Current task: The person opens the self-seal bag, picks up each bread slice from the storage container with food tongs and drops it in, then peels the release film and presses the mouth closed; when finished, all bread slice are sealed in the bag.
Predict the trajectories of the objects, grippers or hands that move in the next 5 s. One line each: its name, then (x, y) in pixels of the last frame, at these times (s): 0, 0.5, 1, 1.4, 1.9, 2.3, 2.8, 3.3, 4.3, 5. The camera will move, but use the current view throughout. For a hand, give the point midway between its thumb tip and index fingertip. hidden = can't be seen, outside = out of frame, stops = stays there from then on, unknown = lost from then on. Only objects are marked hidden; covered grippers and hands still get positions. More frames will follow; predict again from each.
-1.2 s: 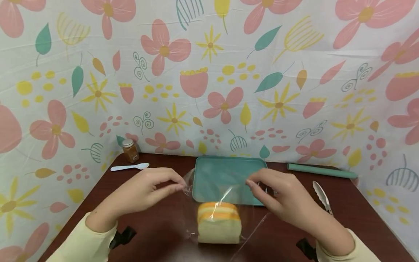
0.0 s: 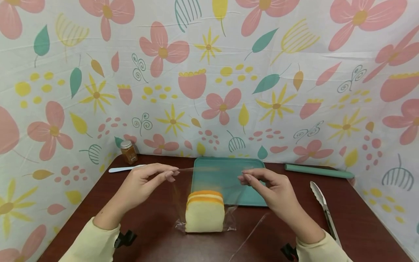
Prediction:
clear self-seal bag with bread slices: (206, 202) (206, 202) (209, 203) (209, 208) stops
left hand: (180, 174) (178, 173) (178, 179) (177, 182) (176, 184) (181, 182) (181, 181) (181, 181) (182, 181) (179, 177)
right hand: (251, 177) (254, 176) (256, 176) (260, 181) (259, 186) (254, 186) (249, 182) (244, 193) (246, 191) (249, 189)

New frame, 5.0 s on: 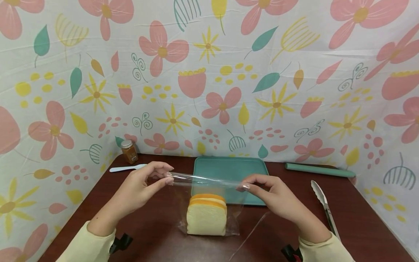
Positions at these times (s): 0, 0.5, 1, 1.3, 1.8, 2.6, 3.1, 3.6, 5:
clear self-seal bag with bread slices: (208, 207) (208, 207) (208, 210) (208, 211) (208, 212) (206, 213) (201, 213) (196, 211) (157, 207)
left hand: (179, 176) (181, 178) (181, 183) (182, 187) (183, 188) (181, 192) (176, 192) (165, 193) (135, 173)
right hand: (249, 188) (239, 181) (196, 179) (189, 187) (191, 189) (211, 189) (235, 189) (241, 197) (193, 174)

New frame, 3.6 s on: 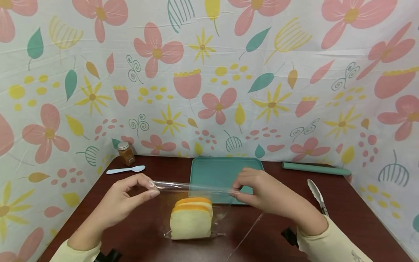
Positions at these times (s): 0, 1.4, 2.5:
clear self-seal bag with bread slices: (192, 212) (154, 209) (157, 205)
left hand: (161, 194) (131, 175) (142, 174)
right hand: (237, 197) (190, 175) (198, 168)

